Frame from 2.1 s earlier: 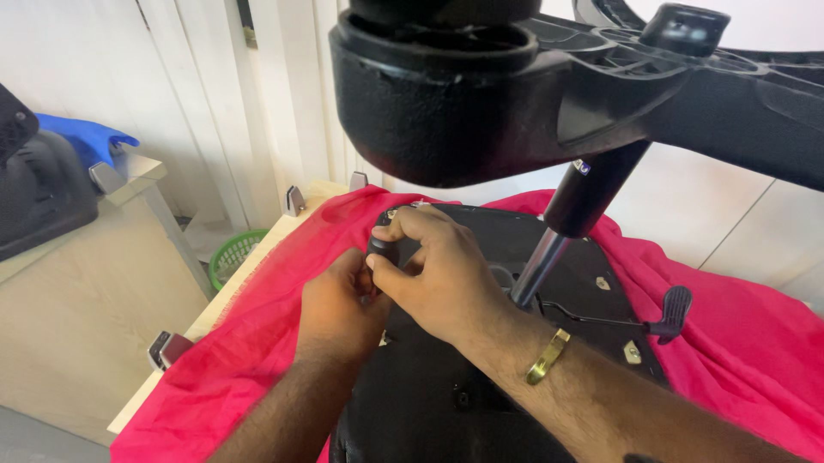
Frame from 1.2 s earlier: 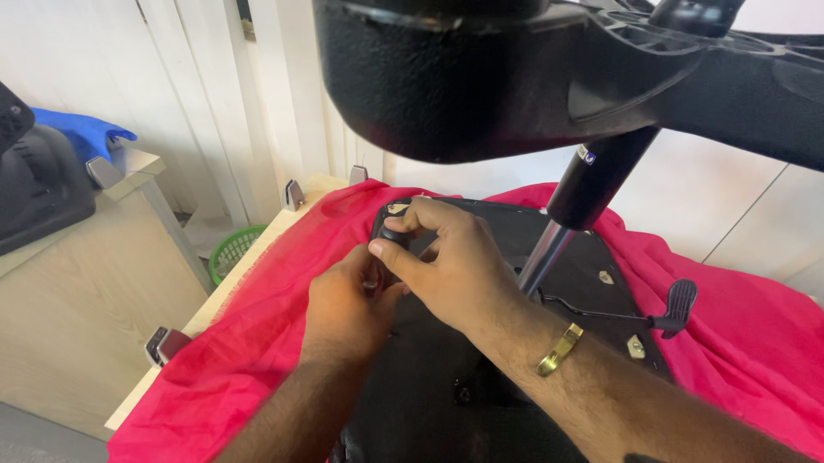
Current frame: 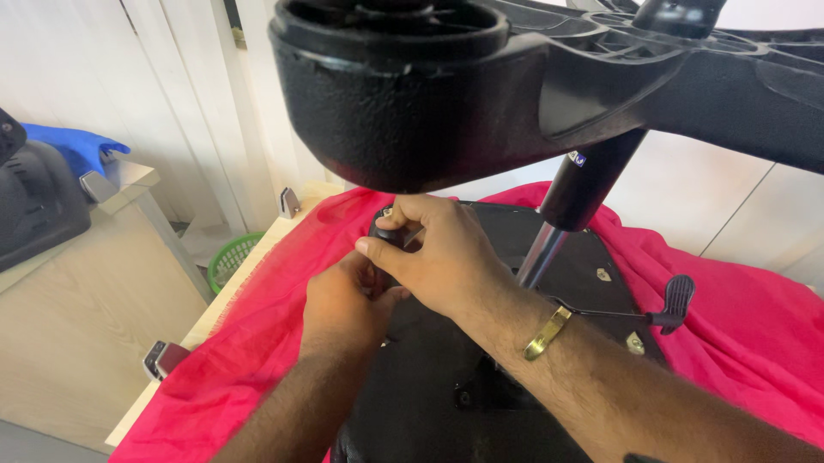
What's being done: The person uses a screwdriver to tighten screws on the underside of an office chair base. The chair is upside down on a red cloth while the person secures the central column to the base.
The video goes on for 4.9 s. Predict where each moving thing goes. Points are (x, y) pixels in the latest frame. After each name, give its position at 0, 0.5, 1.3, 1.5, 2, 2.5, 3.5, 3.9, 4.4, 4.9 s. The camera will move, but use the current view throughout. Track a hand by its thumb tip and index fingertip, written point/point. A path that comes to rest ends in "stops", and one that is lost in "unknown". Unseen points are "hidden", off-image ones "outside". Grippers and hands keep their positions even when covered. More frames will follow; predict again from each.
black and red screwdriver: (382, 268) (382, 263) (376, 270) (376, 270) (371, 268) (382, 284) stops
left hand: (403, 296)/(377, 286) (404, 285)/(394, 261) (385, 264)/(386, 243) (388, 279)/(381, 257) (379, 293)/(357, 275) (395, 374)/(351, 319) (379, 341)/(363, 319) (390, 362)/(372, 330) (388, 295)/(375, 269) (397, 292)/(374, 265)
right hand: (366, 244)/(382, 237) (363, 246)/(375, 234) (355, 252)/(369, 232) (359, 249)/(375, 241) (365, 255)/(366, 234) (379, 255)/(386, 240) (391, 261)/(392, 236) (383, 264)/(391, 244) (386, 272)/(389, 251) (384, 275)/(383, 254)

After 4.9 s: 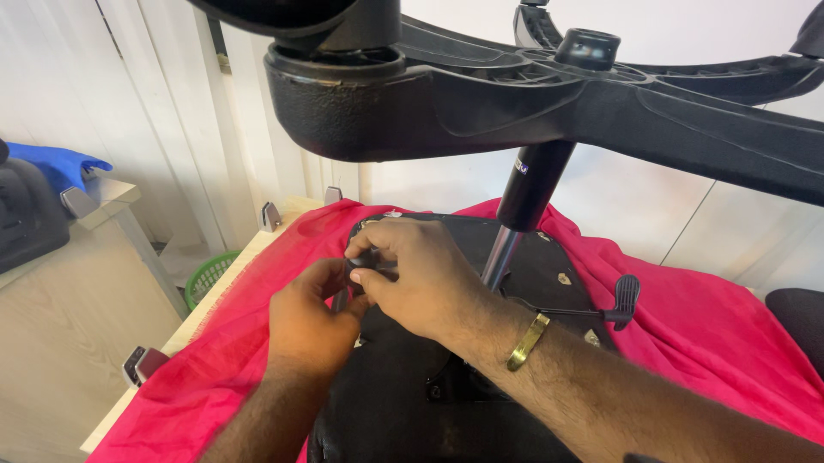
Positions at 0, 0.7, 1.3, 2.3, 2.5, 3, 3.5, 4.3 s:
black and red screwdriver: (357, 286) (359, 279) (364, 275) (362, 273) (356, 275) (344, 276) (341, 274) (345, 287)
left hand: (369, 294)/(349, 269) (371, 286)/(356, 273) (371, 279)/(361, 267) (371, 276)/(365, 259) (377, 274)/(364, 259) (356, 275)/(348, 268) (354, 290)/(349, 255) (343, 288)/(352, 248)
right hand: (355, 275)/(354, 257) (363, 268)/(357, 246) (363, 264)/(368, 251) (360, 259)/(364, 242) (350, 260)/(365, 246) (335, 267)/(341, 237) (334, 267)/(342, 255) (346, 261)/(349, 237)

